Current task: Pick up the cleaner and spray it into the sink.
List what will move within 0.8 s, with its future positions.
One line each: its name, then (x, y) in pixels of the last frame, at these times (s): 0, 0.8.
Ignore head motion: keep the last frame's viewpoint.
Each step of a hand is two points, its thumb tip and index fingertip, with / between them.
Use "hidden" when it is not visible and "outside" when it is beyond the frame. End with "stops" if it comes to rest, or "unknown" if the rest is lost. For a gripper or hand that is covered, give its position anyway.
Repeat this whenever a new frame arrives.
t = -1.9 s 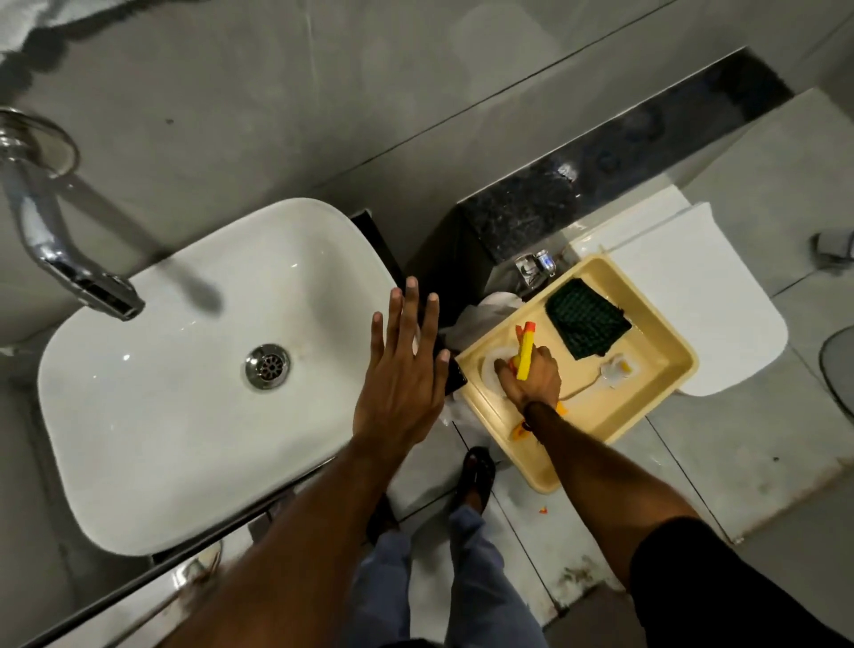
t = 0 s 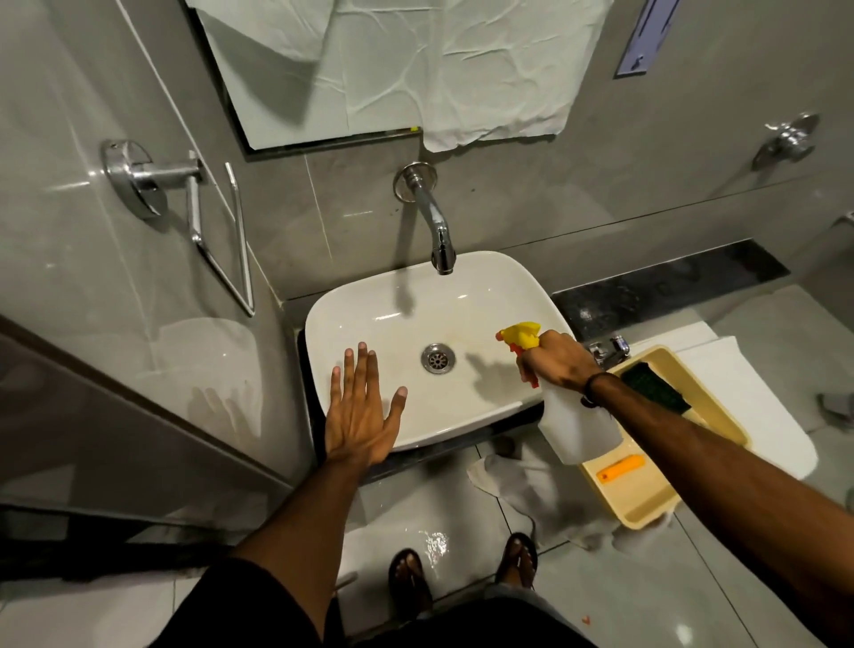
spray bottle with yellow and red trigger: (563, 395) (644, 404)
left hand: (399, 389)/(368, 352) (553, 369)/(530, 326)
right hand: (522, 354)/(525, 383) (635, 369)/(628, 357)

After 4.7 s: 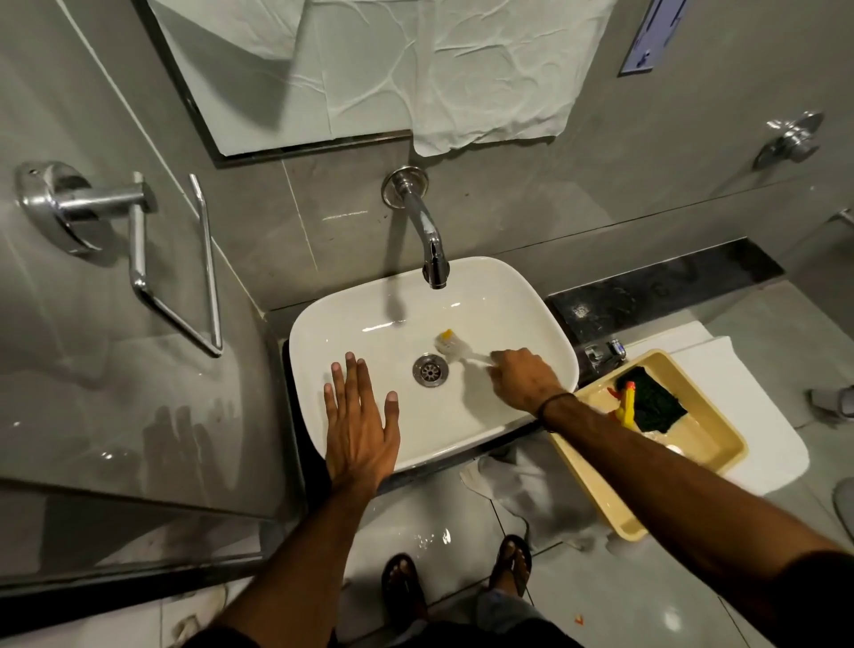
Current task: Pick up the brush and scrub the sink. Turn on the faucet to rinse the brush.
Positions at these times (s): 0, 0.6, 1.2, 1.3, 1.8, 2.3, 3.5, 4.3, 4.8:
scrub brush with orange handle: (484, 359) (459, 385) (491, 387) (510, 363) (496, 378) (493, 368) (502, 386) (497, 404) (470, 402)
left hand: (389, 393)/(358, 361) (389, 393)/(358, 363) (386, 394)/(356, 362) (387, 395)/(356, 362) (419, 337)/(382, 307) (449, 261)/(424, 259) (442, 270)/(432, 262) stops
right hand: (495, 371)/(497, 366) (470, 396)/(472, 388) (509, 392)/(506, 381) (522, 372)/(523, 367) (509, 376)/(507, 383) (501, 366)/(492, 381) (517, 384)/(499, 399) (508, 421)/(507, 426) (483, 429)/(478, 405)

